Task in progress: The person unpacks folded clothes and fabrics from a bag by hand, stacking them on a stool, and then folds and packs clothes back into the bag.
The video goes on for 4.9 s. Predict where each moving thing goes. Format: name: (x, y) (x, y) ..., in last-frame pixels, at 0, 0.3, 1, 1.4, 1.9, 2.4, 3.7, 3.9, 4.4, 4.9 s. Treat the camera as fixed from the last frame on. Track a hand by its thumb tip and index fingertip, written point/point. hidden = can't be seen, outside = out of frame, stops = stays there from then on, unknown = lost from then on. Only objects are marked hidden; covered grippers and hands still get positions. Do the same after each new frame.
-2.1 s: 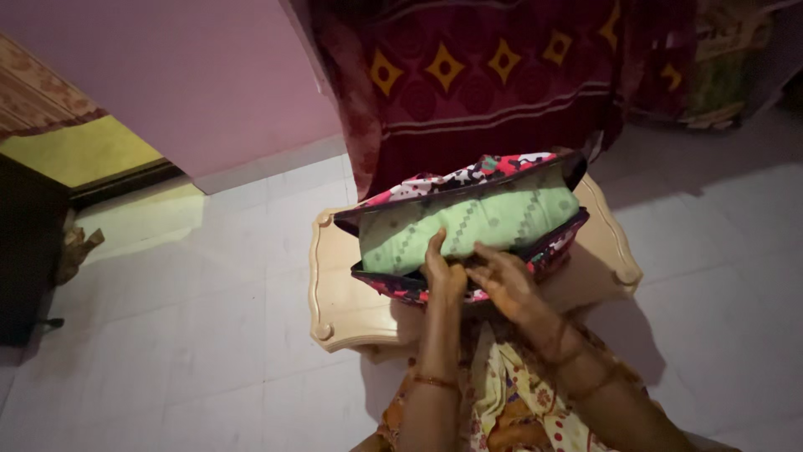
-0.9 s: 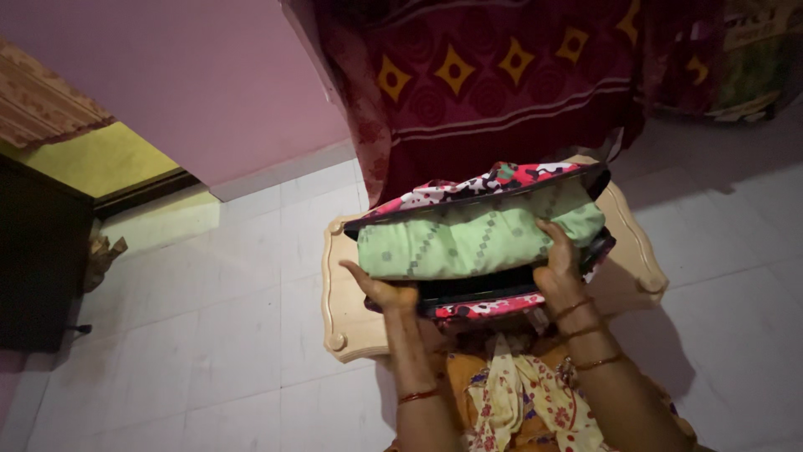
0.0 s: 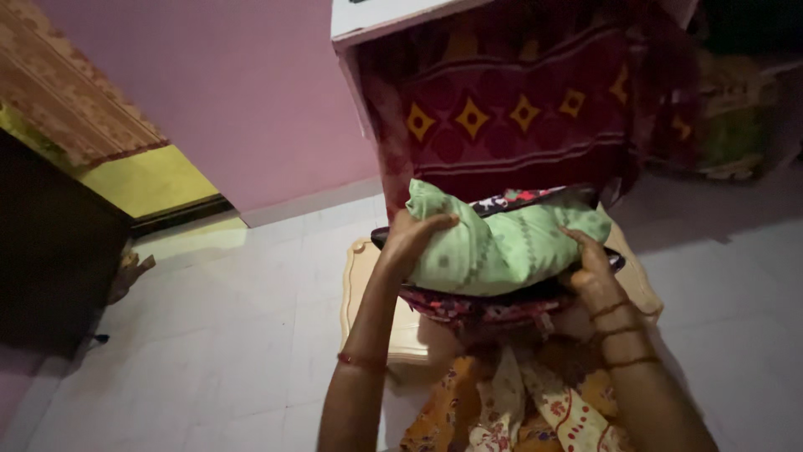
light green patterned cloth: (504, 246) (487, 251) (291, 347) (318, 312) (364, 296) (380, 292) (371, 284) stops
left hand: (455, 220)/(451, 216) (444, 253)/(420, 226) (259, 376)/(253, 364) (294, 348)/(284, 344) (354, 333)/(343, 336) (377, 349)/(371, 349) (367, 297)/(355, 303) (360, 296)/(355, 303) (360, 298)/(350, 305) (356, 302)/(347, 302)
right hand: (567, 227)/(560, 223) (561, 213)/(545, 207) (340, 279)/(324, 288) (344, 263)/(337, 267) (373, 266)/(390, 247) (385, 257)/(398, 244) (372, 362)/(384, 316) (369, 362)/(372, 319) (395, 335)/(404, 307) (396, 339)/(404, 316)

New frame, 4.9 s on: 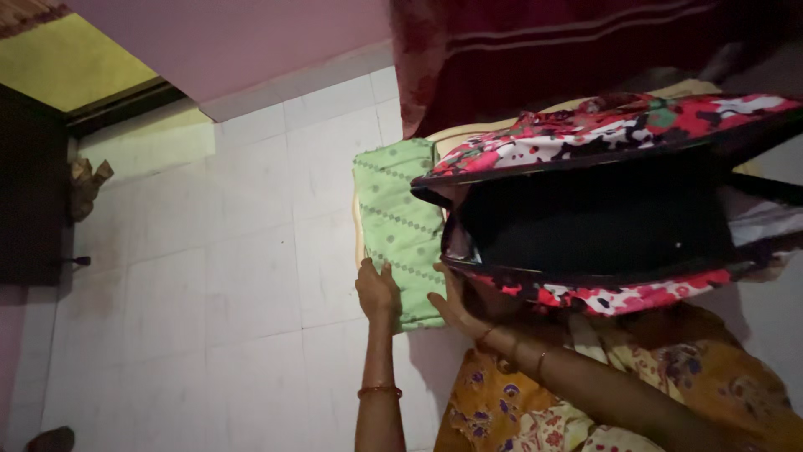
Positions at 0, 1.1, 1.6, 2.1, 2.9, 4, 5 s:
light green patterned cloth: (400, 230) (427, 270) stops
black folded garment: (596, 220) (596, 220) (567, 220) (571, 205) (604, 200) (386, 386) (399, 234)
left hand: (385, 265)/(371, 261) (623, 288)/(591, 290) (571, 243)/(564, 255) (569, 223)/(569, 214) (628, 200)/(594, 190) (336, 389)/(338, 364) (394, 247)/(351, 240)
right hand: (436, 299)/(443, 270) (668, 264)/(660, 237) (642, 254)/(630, 208) (664, 234)/(651, 189) (779, 130)/(716, 144) (418, 391)/(399, 334) (430, 258)/(447, 230)

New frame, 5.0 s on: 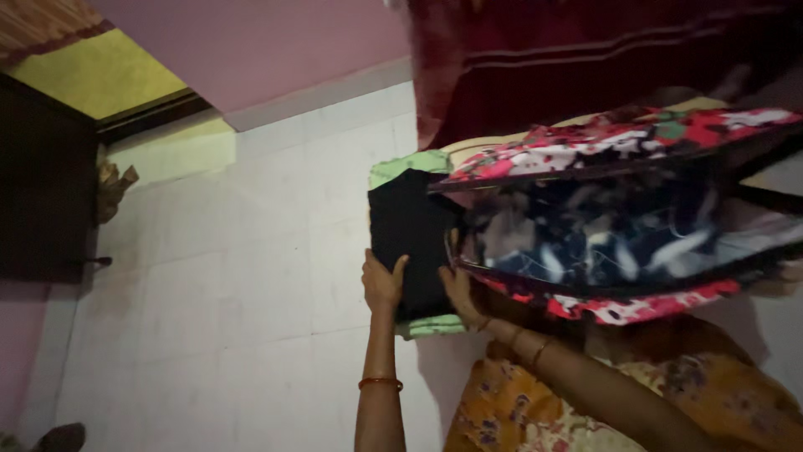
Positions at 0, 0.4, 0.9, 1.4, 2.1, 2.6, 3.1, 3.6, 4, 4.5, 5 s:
black folded garment: (412, 245) (425, 265) (450, 272) (450, 272) (450, 272) (450, 272) (450, 272) (450, 272) (450, 272) (450, 272) hidden
blue and white patterned garment: (590, 232) (590, 232) (590, 232) (589, 210) (583, 218) (582, 213) (617, 209) (718, 216) (456, 416) (377, 333) (409, 246)
pink floral zip bag: (615, 220) (615, 220) (588, 213) (603, 209) (617, 217) stops
left hand: (407, 257)/(365, 250) (401, 259)/(392, 243) (592, 251)/(581, 235) (562, 238)/(564, 243) (541, 236)/(543, 235) (571, 211)/(572, 204) (629, 198)/(607, 190) outside/(732, 252) outside/(418, 412) (347, 348)/(348, 320) (386, 252)/(378, 245)
right hand: (442, 269)/(459, 242) (487, 339)/(476, 334) (616, 342)/(613, 319) (623, 334)/(613, 307) (658, 242)/(650, 200) (625, 258)/(600, 230) outside (802, 164)/(741, 155) (533, 361)/(490, 325) (402, 320)/(403, 273) (431, 251)/(461, 218)

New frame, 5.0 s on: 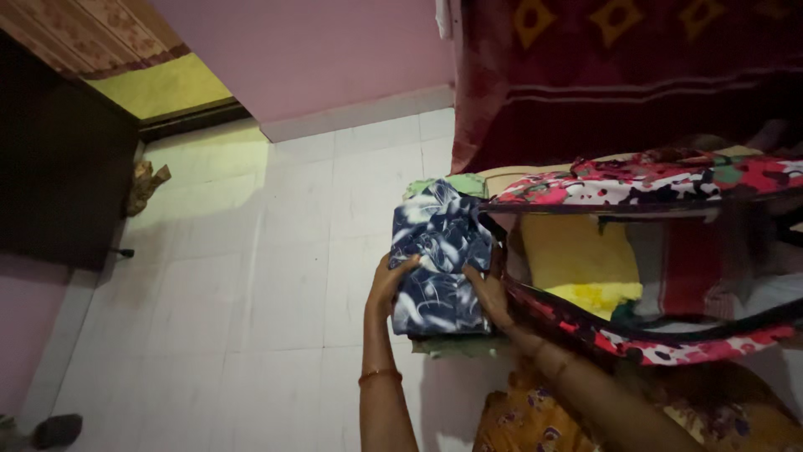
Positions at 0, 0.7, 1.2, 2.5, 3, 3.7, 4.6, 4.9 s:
blue and white patterned garment: (440, 261) (449, 262) (436, 256) (460, 272) stops
yellow towel: (581, 264) (581, 264) (581, 264) (584, 253) (617, 255) hidden outside outside
pink floral zip bag: (652, 257) (652, 257) (652, 257) (656, 246) (636, 234) (657, 248) stops
left hand: (420, 264)/(411, 257) (442, 300)/(413, 252) (482, 294)/(476, 258) (563, 240)/(543, 241) (587, 230)/(550, 207) outside outside outside
right hand: (463, 269)/(495, 239) (479, 287)/(488, 271) (482, 333)/(481, 303) (657, 285)/(661, 277) (649, 274)/(652, 268) outside outside outside

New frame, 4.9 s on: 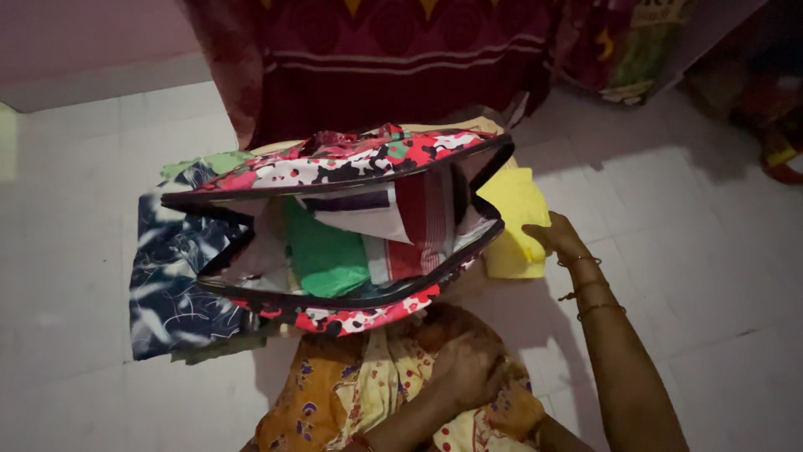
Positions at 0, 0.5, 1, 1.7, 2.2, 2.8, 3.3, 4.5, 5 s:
yellow towel: (513, 222) (534, 247) stops
red and grey striped cloth: (408, 232) (408, 232) (408, 232) (419, 219) (419, 220) (403, 238) (395, 276) (591, 336) (578, 296)
pink floral zip bag: (351, 230) (351, 230) (351, 230) (373, 226) (354, 233) stops
left hand: (508, 368)/(497, 356) (486, 357)/(485, 344) (395, 214)/(385, 205) (397, 207)/(388, 214) (395, 206)/(390, 215) (356, 194)/(375, 198) (365, 257)/(380, 240) (578, 322)/(540, 266) (576, 307)/(558, 299)
right hand: (524, 228)/(526, 225) (524, 209)/(549, 186) (447, 279)/(453, 266) (445, 275)/(444, 273) (436, 216)/(441, 220) (440, 225)/(423, 199) (415, 281)/(398, 253) (652, 361)/(604, 301) (622, 289)/(598, 281)

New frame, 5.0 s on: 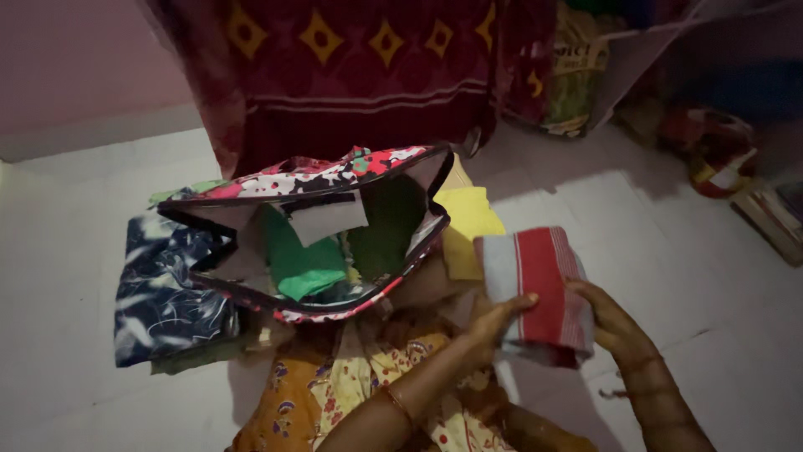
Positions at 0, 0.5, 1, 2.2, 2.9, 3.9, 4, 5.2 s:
red and grey striped cloth: (537, 295) (482, 234) stops
bright green folded cloth: (305, 260) (305, 260) (305, 260) (317, 252) (318, 252) (302, 252) (309, 257) (244, 276)
pink floral zip bag: (320, 235) (320, 235) (320, 235) (346, 236) (350, 232) (344, 237) (344, 237) (374, 229)
left hand: (533, 300)/(520, 299) (477, 268)/(472, 262) (479, 296)/(471, 282) (338, 292)/(316, 269) (327, 269)/(310, 264) (285, 264)/(288, 265) (277, 258)/(285, 264) (234, 264)/(240, 247)
right hand: (571, 282)/(551, 279) (495, 228)/(502, 236) (480, 240)/(482, 208) (372, 335)/(380, 319) (364, 329)/(375, 311) (330, 247)/(335, 252) (326, 240)/(324, 246) (329, 272)/(331, 264)

